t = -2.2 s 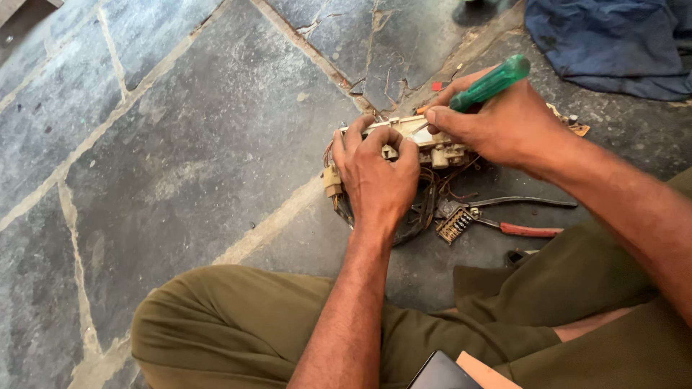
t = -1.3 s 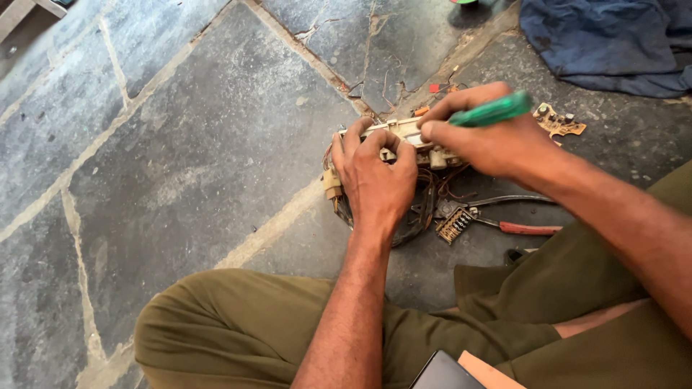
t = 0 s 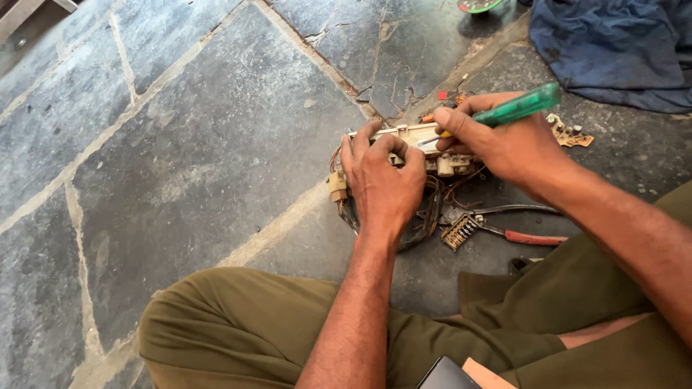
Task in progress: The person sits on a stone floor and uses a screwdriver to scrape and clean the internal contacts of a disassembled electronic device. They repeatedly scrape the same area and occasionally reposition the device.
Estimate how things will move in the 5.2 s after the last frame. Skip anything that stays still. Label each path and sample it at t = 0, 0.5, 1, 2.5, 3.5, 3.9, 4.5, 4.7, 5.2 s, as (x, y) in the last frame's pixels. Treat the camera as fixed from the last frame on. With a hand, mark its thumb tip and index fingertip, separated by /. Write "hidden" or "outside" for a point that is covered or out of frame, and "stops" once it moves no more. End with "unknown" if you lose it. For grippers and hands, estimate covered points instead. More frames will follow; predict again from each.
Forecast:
green-handled screwdriver: (494, 117) (499, 111) (492, 121) (496, 129) (490, 136) (485, 157) (490, 157) (487, 162) (487, 165)
left hand: (412, 151)/(405, 157) (410, 152)/(407, 162) (409, 151)/(407, 159) (403, 144)/(400, 150) stops
right hand: (441, 115)/(441, 130) (446, 102)/(445, 128) (440, 143)/(442, 134) (446, 147)/(447, 133) (449, 153)/(449, 134) (449, 164)/(449, 145) (451, 162)/(449, 143) (446, 164)/(447, 146) (447, 168)/(449, 149)

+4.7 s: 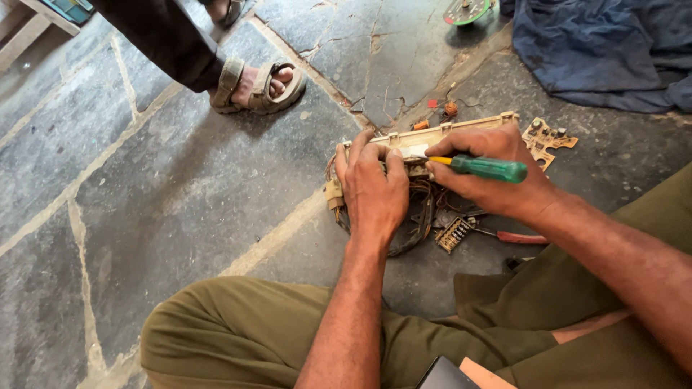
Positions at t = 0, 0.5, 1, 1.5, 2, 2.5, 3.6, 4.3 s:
green-handled screwdriver: (471, 165) (472, 168) (474, 165) (475, 162) (470, 164) (470, 168) (469, 174) (488, 148)
small white sticker label: (415, 151) (415, 151) (415, 151) (415, 151) (415, 151) (415, 151) (415, 151) (433, 148)
right hand: (433, 169)/(433, 152) (433, 172)/(436, 154) (436, 168)/(436, 151) (435, 164)/(436, 150) (433, 167)/(435, 152) (433, 171)/(435, 154) (430, 169)/(439, 154) (440, 146)/(435, 134)

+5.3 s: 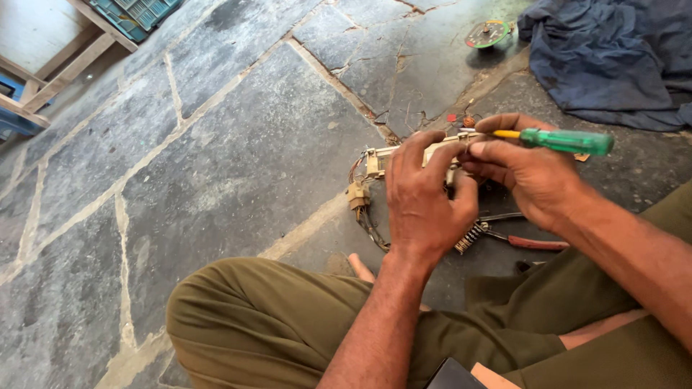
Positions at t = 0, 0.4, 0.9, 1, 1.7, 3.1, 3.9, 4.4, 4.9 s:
green-handled screwdriver: (540, 138) (539, 135) (539, 134) (540, 134) (525, 145) (527, 153) (541, 144) stops
small white sticker label: (465, 146) (466, 150) (458, 151) (459, 152) (456, 159) (459, 169) (457, 160) stops
left hand: (459, 175)/(460, 144) (449, 164)/(455, 139) (443, 150)/(439, 139) (444, 152)/(438, 140) (446, 158)/(432, 146) (445, 169)/(432, 161) (439, 162)/(430, 155) stops
right hand: (481, 144)/(481, 126) (478, 144)/(480, 122) (478, 145)/(483, 123) (478, 145)/(484, 123) (468, 156)/(472, 133) (472, 162)/(476, 147) (476, 157)/(484, 137) (477, 153)/(486, 135) (478, 152)/(486, 136)

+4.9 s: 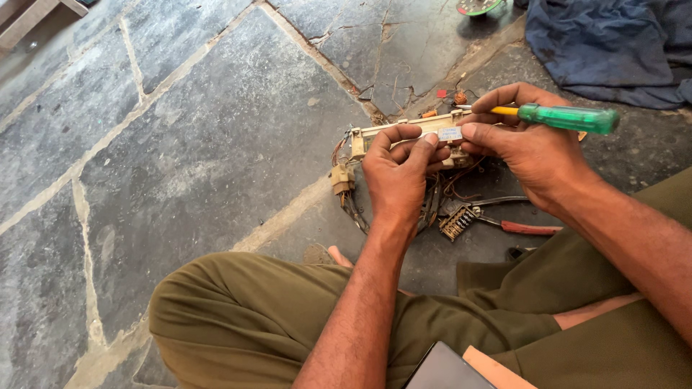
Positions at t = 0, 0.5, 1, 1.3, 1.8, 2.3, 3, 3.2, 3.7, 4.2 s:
green-handled screwdriver: (541, 115) (538, 113) (530, 120) (506, 130) (481, 140) (477, 136) (468, 152) (461, 154) (600, 78) (664, 36)
small white sticker label: (450, 134) (447, 134) (448, 130) (450, 130) (433, 135) (433, 135) (426, 139) (424, 140) (559, 78) hidden
left hand: (430, 136)/(419, 129) (432, 136)/(421, 129) (434, 136)/(425, 129) (437, 136)/(426, 125) (404, 141)/(390, 125) (404, 142)/(386, 130) (408, 141)/(386, 128) (419, 138)/(387, 127) (413, 141)/(377, 126) (339, 145)/(330, 141)
right hand: (472, 125)/(480, 108) (475, 101)/(478, 104) (477, 117)/(484, 106) (462, 119)/(471, 109) (448, 130)/(459, 121) (443, 122)/(459, 112) (436, 135)/(449, 126) (433, 135)/(445, 125) (582, 72)/(593, 63) (613, 36)/(618, 45)

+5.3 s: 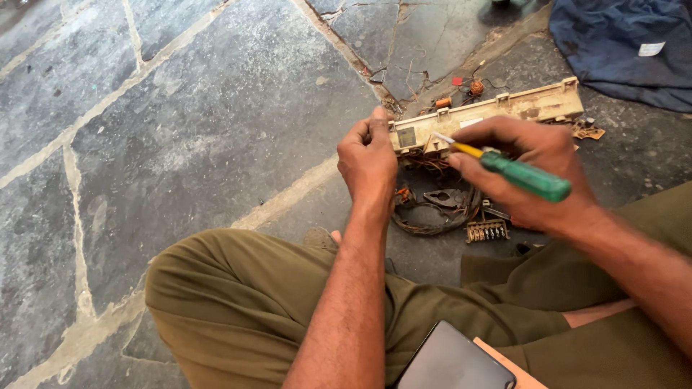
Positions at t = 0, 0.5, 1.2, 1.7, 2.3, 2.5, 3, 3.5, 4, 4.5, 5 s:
green-handled screwdriver: (502, 165) (482, 162) (485, 152) (482, 158) (486, 156) (482, 158) (483, 162) (479, 169) (480, 173) (480, 176) (485, 172)
left hand: (382, 113)/(388, 122) (390, 119)/(387, 123) stops
right hand: (456, 164)/(458, 141) (442, 159)/(443, 146) (441, 149)/(445, 142) (438, 154)/(444, 144) (442, 149)/(448, 142) (440, 151)/(446, 144) (441, 153)/(449, 146) (439, 158)/(446, 149) (440, 165)/(447, 150) (444, 164)/(446, 147) (443, 160)/(444, 149)

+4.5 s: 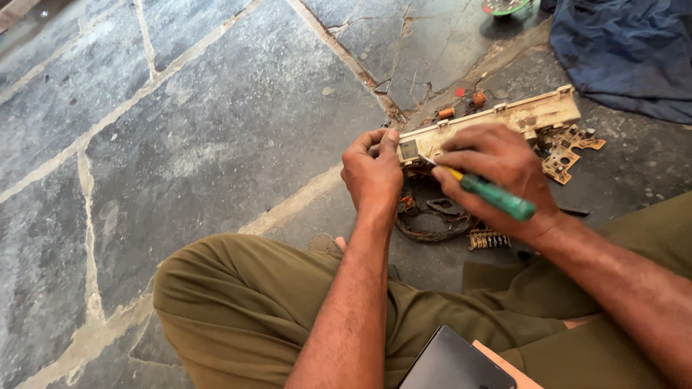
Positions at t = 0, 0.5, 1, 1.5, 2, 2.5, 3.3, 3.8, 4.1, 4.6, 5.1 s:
green-handled screwdriver: (477, 186) (482, 182) (480, 181) (484, 181) (483, 176) stops
right hand: (442, 173)/(445, 157) (442, 170)/(442, 159) (442, 166)/(442, 154) (443, 164)/(444, 156) (441, 158)/(442, 152) (439, 154)/(441, 149) (440, 151)/(443, 145) (439, 157)/(439, 146) (441, 154)/(442, 147) (438, 155)/(440, 146) (437, 158)/(438, 148)

